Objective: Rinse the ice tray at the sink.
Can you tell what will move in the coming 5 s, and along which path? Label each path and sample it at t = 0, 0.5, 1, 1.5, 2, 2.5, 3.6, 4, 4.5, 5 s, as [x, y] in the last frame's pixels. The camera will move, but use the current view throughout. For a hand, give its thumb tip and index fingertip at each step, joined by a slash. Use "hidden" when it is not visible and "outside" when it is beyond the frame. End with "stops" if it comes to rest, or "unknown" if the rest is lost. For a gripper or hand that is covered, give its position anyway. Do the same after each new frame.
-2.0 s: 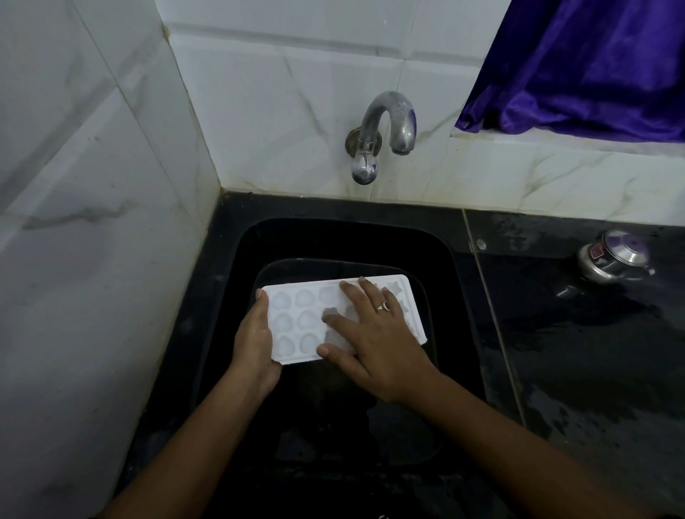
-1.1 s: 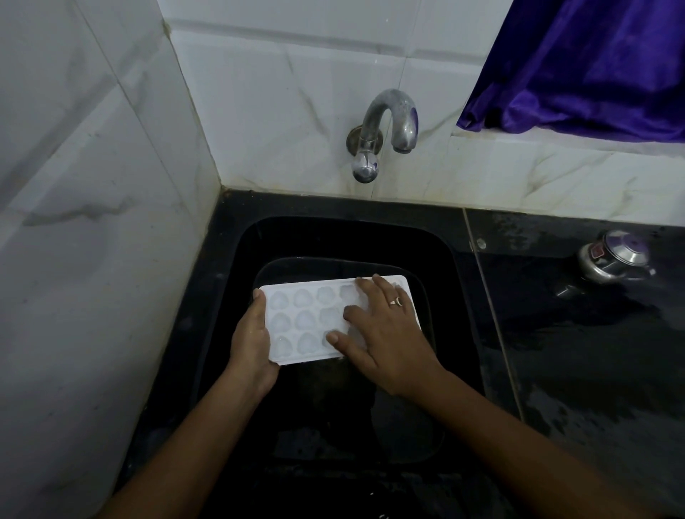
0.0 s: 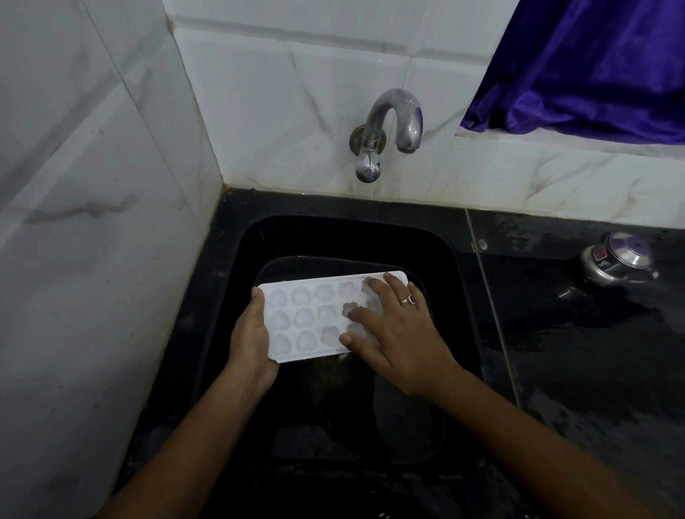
white ice tray: [338, 317] [343, 321] [338, 317] [343, 316] [339, 316] [330, 314] [333, 314] [338, 313] [324, 317] [345, 323]
left hand: [258, 287]/[292, 295] [262, 289]/[297, 298] [260, 286]/[294, 295] [262, 288]/[296, 296] [257, 287]/[292, 296] [250, 286]/[284, 294] [255, 285]/[288, 294] [254, 284]/[287, 293] [236, 291]/[272, 297] [257, 300]/[292, 305]
right hand: [347, 331]/[351, 313] [343, 327]/[351, 320] [345, 329]/[351, 315] [341, 326]/[352, 316] [346, 323]/[350, 311] [360, 325]/[366, 309] [364, 315]/[369, 306] [358, 319]/[368, 308] [379, 344]/[375, 304] [402, 321]/[399, 309]

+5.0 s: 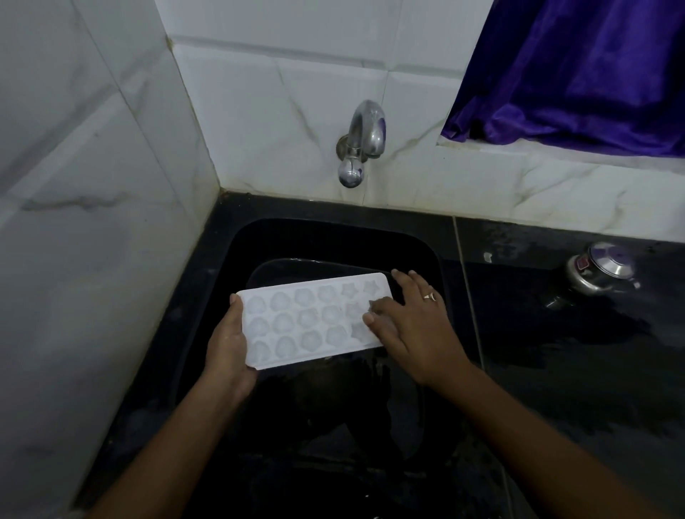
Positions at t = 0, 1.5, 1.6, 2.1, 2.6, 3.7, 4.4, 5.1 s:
white ice tray: [319, 319] [332, 326] [333, 322] [326, 322] [324, 321] [306, 311] [290, 302] [297, 297]
left hand: [234, 293]/[270, 300] [248, 314]/[281, 317] [247, 310]/[280, 314] [242, 310]/[274, 313] [241, 312]/[274, 314] [220, 295]/[257, 299] [209, 279]/[245, 284] [214, 270]/[249, 278]
right hand: [367, 317]/[372, 308] [384, 311]/[383, 304] [379, 320]/[379, 304] [387, 347]/[383, 301] [389, 329]/[384, 314] [362, 332]/[366, 317] [350, 312]/[352, 305] [342, 307]/[351, 308]

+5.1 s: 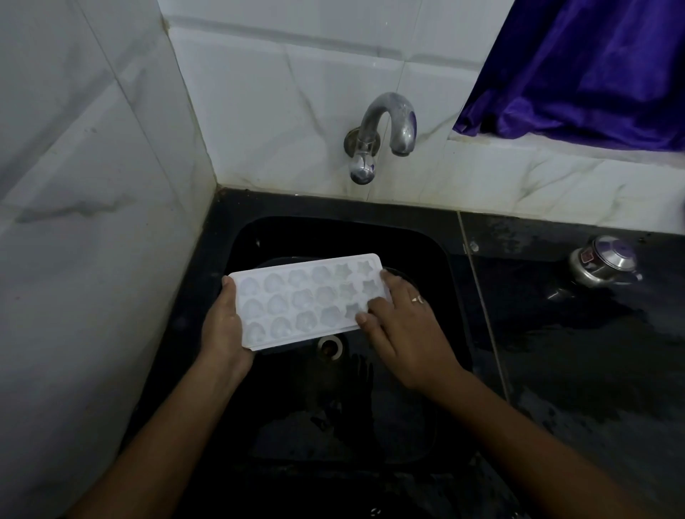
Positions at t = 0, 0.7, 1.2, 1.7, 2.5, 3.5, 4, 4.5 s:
white ice tray: [311, 301] [305, 303] [315, 304] [317, 302] [317, 302] [322, 303] [315, 297] [327, 302]
left hand: [224, 276]/[260, 282] [220, 283]/[256, 286] [230, 281]/[267, 285] [232, 278]/[268, 283] [236, 276]/[270, 282] [238, 279]/[273, 285] [228, 275]/[265, 280] [243, 276]/[279, 283]
right hand: [367, 312]/[371, 311] [367, 317]/[367, 304] [347, 333]/[354, 319] [350, 325]/[358, 313] [359, 324]/[359, 312] [355, 326]/[362, 316] [342, 342]/[349, 310] [338, 336]/[345, 320]

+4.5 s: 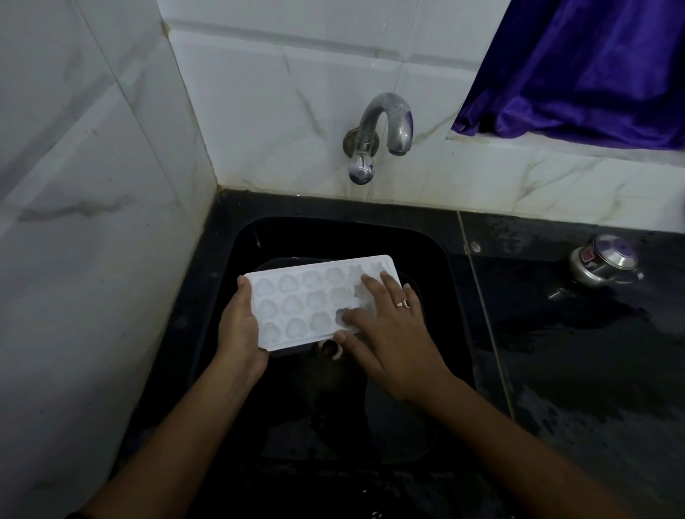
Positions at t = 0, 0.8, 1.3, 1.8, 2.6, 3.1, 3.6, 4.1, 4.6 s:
white ice tray: [326, 302] [328, 306] [326, 303] [332, 302] [326, 307] [335, 304] [339, 303] [336, 303] [345, 301]
left hand: [243, 275]/[278, 282] [247, 279]/[282, 286] [244, 278]/[278, 284] [247, 277]/[282, 284] [243, 281]/[277, 286] [249, 278]/[283, 287] [254, 276]/[289, 284] [252, 273]/[286, 282] [258, 273]/[293, 281]
right hand: [337, 335]/[344, 319] [335, 336]/[345, 326] [341, 334]/[344, 318] [337, 345]/[345, 323] [347, 339]/[350, 318] [312, 357]/[325, 330] [321, 340]/[331, 325] [322, 356]/[330, 323] [322, 344]/[334, 325]

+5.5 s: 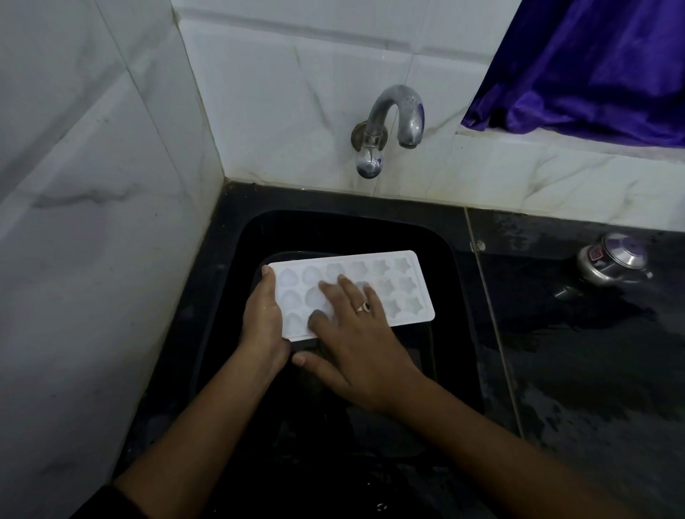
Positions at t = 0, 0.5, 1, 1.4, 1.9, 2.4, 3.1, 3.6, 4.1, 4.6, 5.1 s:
white ice tray: [351, 295] [349, 299] [345, 296] [349, 296] [359, 296] [357, 295] [363, 301] [364, 301] [354, 299] [319, 304] [340, 292]
left hand: [266, 267]/[302, 278] [268, 270]/[304, 280] [263, 267]/[299, 277] [265, 267]/[302, 277] [277, 267]/[315, 270] [274, 268]/[311, 268] [279, 270]/[316, 277] [283, 271]/[319, 280] [269, 272]/[306, 276] [235, 275]/[271, 280] [268, 267]/[286, 274]
right hand: [302, 348]/[318, 324] [309, 343]/[322, 324] [305, 356]/[315, 325] [314, 341]/[321, 318] [295, 353]/[303, 323] [299, 357]/[306, 324] [293, 356]/[306, 329] [294, 352]/[309, 332] [302, 367]/[303, 325] [384, 341]/[387, 286] [406, 299]/[402, 289]

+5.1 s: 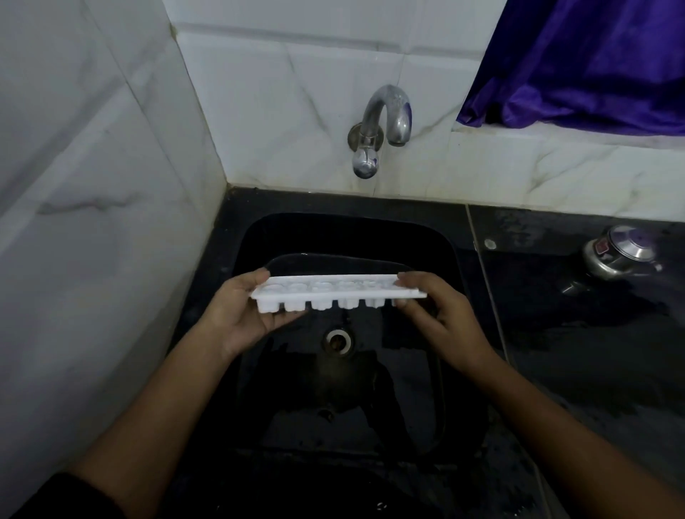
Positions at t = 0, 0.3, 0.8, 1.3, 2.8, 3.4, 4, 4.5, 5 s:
white ice tray: [337, 291] [352, 266] [354, 245] [330, 260] [324, 285] [376, 261] [321, 262] [323, 263] [317, 262]
left hand: [266, 268]/[284, 275] [257, 226]/[304, 245] [257, 216]/[292, 225] [265, 240]/[287, 249] [262, 261]/[289, 268] [311, 236]/[345, 239] [253, 242]/[290, 244] [255, 243]/[294, 244] [249, 246]/[283, 247]
right hand: [401, 296]/[398, 286] [418, 249]/[414, 264] [417, 229]/[421, 243] [381, 274]/[388, 260] [390, 267]/[379, 264] [442, 244]/[436, 234] [380, 165]/[372, 178] [364, 154]/[360, 164] [383, 241]/[377, 248]

